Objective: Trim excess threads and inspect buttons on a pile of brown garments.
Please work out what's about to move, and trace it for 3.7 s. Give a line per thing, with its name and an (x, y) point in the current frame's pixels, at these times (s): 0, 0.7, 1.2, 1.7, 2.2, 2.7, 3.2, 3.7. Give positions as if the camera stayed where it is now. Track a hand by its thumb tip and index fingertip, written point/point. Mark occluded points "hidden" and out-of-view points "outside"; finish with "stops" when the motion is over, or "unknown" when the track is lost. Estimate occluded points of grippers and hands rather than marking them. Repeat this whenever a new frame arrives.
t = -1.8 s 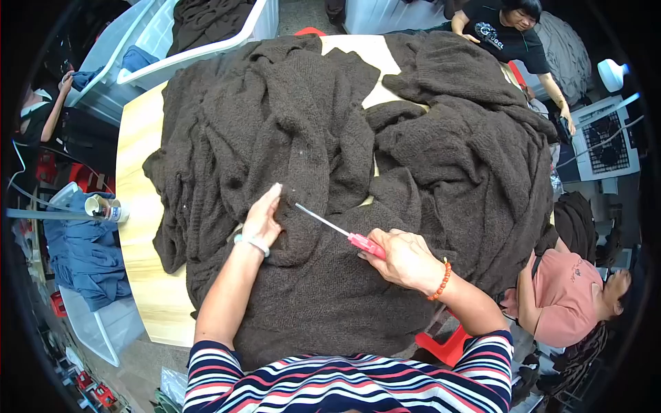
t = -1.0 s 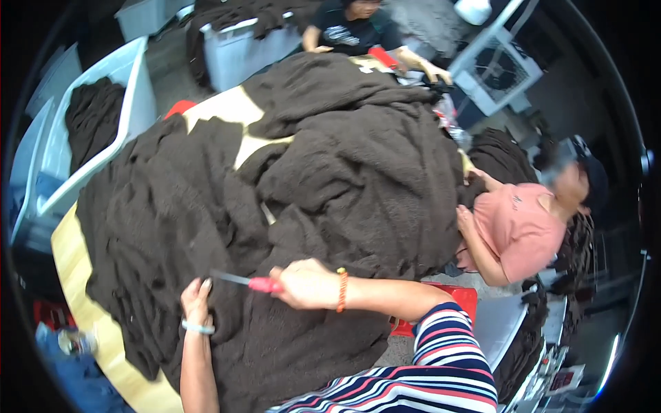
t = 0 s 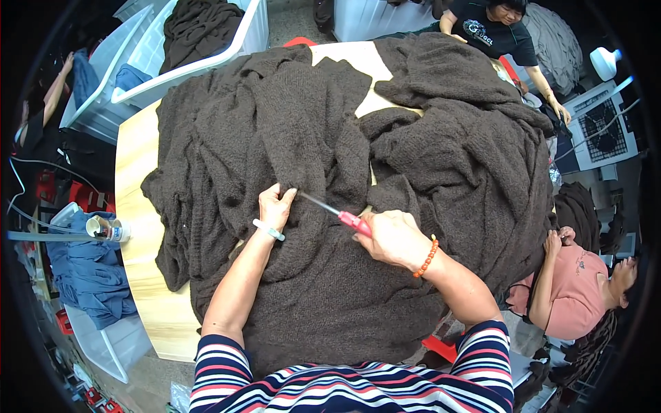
red-handled air blow gun: (352, 221) (372, 263) (357, 254) (367, 240) (379, 240) (427, 206) (300, 208) (389, 195)
brown buttoned knit cardigan: (287, 160) (298, 150) (299, 142) (291, 143) (293, 144) (315, 237) (312, 251) (347, 232)
left hand: (294, 189)/(288, 197) (307, 206)/(299, 206) (294, 216)/(291, 205) (266, 235)/(260, 210) (256, 232)/(249, 217) (376, 397)/(388, 385) (340, 357)/(343, 345) (275, 221)/(264, 215)
right hand: (358, 237)/(367, 224) (382, 277)/(390, 267) (363, 273)/(374, 262) (370, 255)/(383, 245) (380, 256)/(392, 245) (416, 221)/(420, 201) (304, 240)/(320, 208) (407, 215)/(404, 203)

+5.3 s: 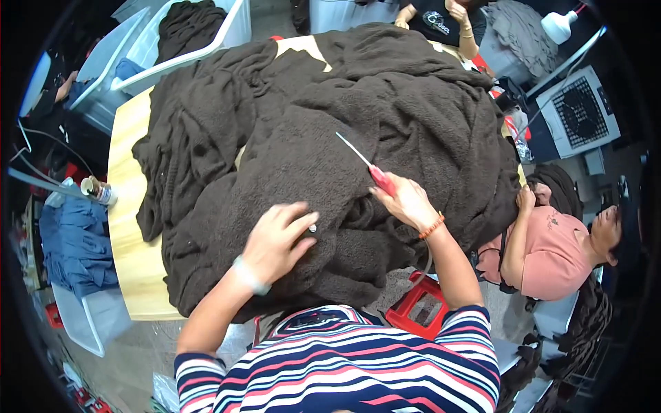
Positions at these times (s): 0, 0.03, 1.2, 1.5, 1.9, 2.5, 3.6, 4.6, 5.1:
red-handled air blow gun: (380, 180) (381, 186) (353, 282) (380, 271) (299, 215) (336, 291) (348, 230) (396, 251) (382, 284)
brown buttoned knit cardigan: (305, 191) (302, 193) (283, 190) (287, 187) (285, 205) (289, 217) (308, 207) (296, 209) (169, 200)
left hand: (305, 246)/(308, 227) (313, 235)/(318, 214) (287, 260)/(281, 238) (307, 247)/(307, 226) (268, 286)/(247, 263) (243, 286)/(237, 266) (325, 280)/(316, 260) (265, 179)/(270, 160) unknown
right hand: (374, 191)/(383, 183) (374, 197)/(382, 189) (359, 298)/(359, 282) (383, 287)/(390, 271) (309, 234)/(306, 217) (346, 298)/(346, 283) (344, 242)/(339, 226) (391, 265)/(388, 253) (319, 186)/(319, 159)

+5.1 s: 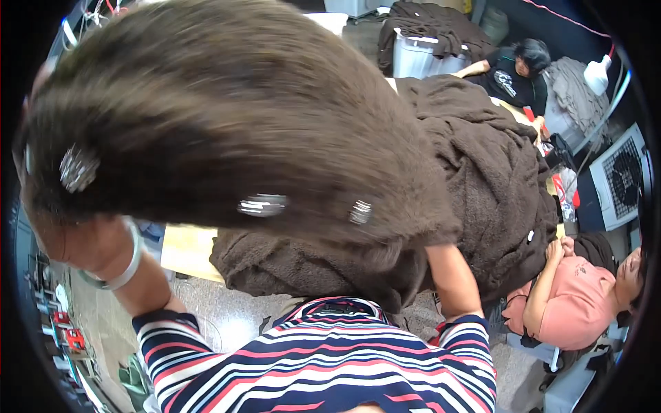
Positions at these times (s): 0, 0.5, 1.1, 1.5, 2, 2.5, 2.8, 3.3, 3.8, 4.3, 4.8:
red-handled air blow gun: (413, 276) (393, 302) (373, 216) (375, 182) (388, 175) (390, 178) (398, 179) (391, 179) (391, 180) (371, 170) (352, 165)
brown buttoned knit cardigan: (268, 145) (322, 246) stops
brown buttoned knit cardigan: (266, 122) (266, 122) (266, 122) (280, 104) (299, 106) (308, 109) (304, 120) (291, 101) (291, 113) (289, 106) (286, 104)
left hand: (84, 158)/(52, 91) (224, 261)/(210, 243) (275, 176)/(277, 173) (328, 139)/(330, 129) (316, 159)/(315, 133) (322, 107)/(325, 105) (251, 74)/(241, 75) (303, 142)/(305, 141) (240, 119)/(231, 111) (287, 114)/(287, 104) (274, 129)/(262, 130)
right hand: (380, 182)/(384, 162) (407, 311)/(393, 293) (364, 228)/(363, 225) (363, 193)/(364, 189) (378, 182)/(381, 180) (382, 185)/(387, 182) (389, 185)/(391, 181) (385, 184)/(389, 181) (386, 187)/(390, 181) (367, 177)/(373, 171) (350, 171)/(357, 167)

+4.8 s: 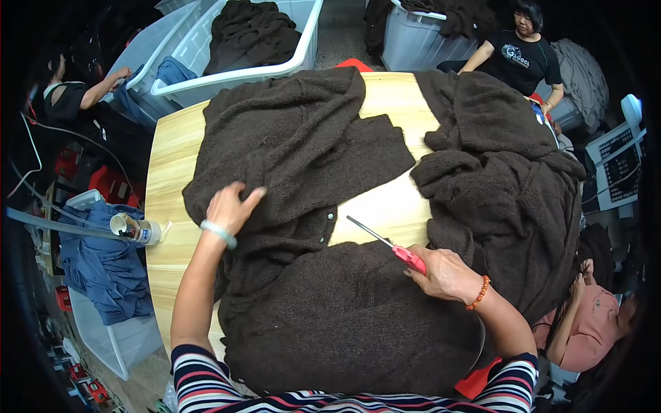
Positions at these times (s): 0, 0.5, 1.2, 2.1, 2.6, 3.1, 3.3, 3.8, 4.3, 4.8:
red-handled air blow gun: (408, 258) (354, 229) (328, 225) (365, 187) (377, 184) (360, 181) (360, 191) (384, 224) (398, 229) (383, 245)
brown buttoned knit cardigan: (284, 160) (281, 160) (275, 164) (283, 154) (281, 155) (281, 155) (277, 158) (278, 162) (277, 161) (271, 173)
left hand: (265, 191)/(244, 186) (286, 176)/(279, 170) (279, 195)/(274, 191) (298, 167)/(295, 167) (306, 148)/(302, 140) (303, 157)/(303, 150) (300, 159)/(299, 154) (252, 220)/(255, 190) (283, 216)/(290, 187) (319, 255)/(319, 244)
right hand: (410, 273)/(414, 257) (363, 244)/(372, 232) (346, 240)/(356, 230) (363, 214)/(373, 210) (372, 207)/(383, 200) (357, 203)/(369, 198) (359, 212)/(369, 205) (386, 245)/(394, 235) (398, 248)/(407, 239) (389, 261)/(397, 256)

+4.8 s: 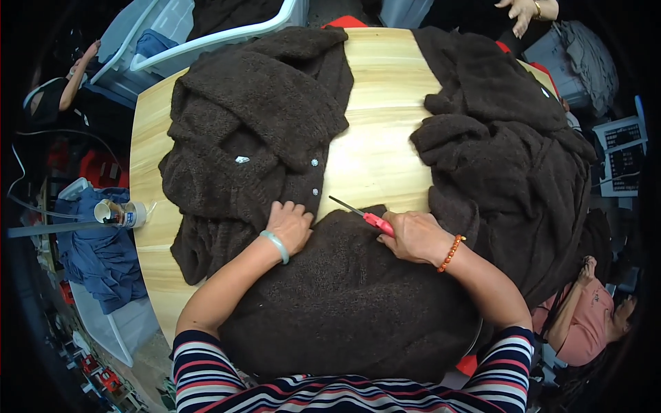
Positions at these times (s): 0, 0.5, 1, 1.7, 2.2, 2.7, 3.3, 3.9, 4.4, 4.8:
red-handled air blow gun: (377, 223) (418, 199) (402, 210) (536, 67) (533, 49) (584, 205) stops
brown buttoned knit cardigan: (351, 305) (351, 305) (351, 305) (351, 305) (351, 305) (351, 305) (376, 322) (371, 357) (352, 347) (346, 344)
left hand: (308, 227)/(307, 215) (372, 215)/(369, 198) (349, 197)/(343, 160) (355, 208)/(350, 159) (358, 199)/(349, 156) (315, 155)/(316, 139) (276, 378)/(238, 338) (227, 351)/(221, 340) (329, 379)/(324, 371) (283, 368)/(282, 359)
right hand: (384, 236)/(393, 229) (418, 216)/(424, 203) (398, 223)/(408, 215) (530, 77)/(538, 76) (532, 71)/(542, 61) (393, 364)/(398, 323) (434, 341)/(430, 327) (494, 300)/(497, 285) (341, 394)/(325, 384) (398, 346)/(397, 335)

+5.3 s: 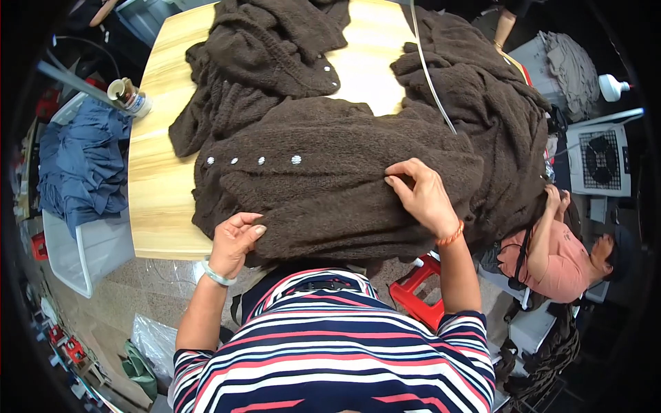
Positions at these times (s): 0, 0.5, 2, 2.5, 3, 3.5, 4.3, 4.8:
brown buttoned knit cardigan: (330, 191) (318, 185) (348, 168) (373, 174) (373, 174) (351, 183) (332, 177) (344, 187)
left hand: (261, 229)/(261, 217) (272, 240)/(268, 236) (254, 206)/(248, 212) (257, 200)/(252, 201) (261, 215)/(255, 195) (263, 208)/(268, 204) (272, 207)/(276, 205) (240, 208)/(238, 200)
right hand: (389, 180)/(390, 169) (284, 240)/(286, 232) (273, 218)/(270, 211) (276, 215)/(275, 208) (274, 216)/(279, 205) (283, 217)/(282, 209) (289, 214)/(286, 210) (436, 96)/(455, 92)

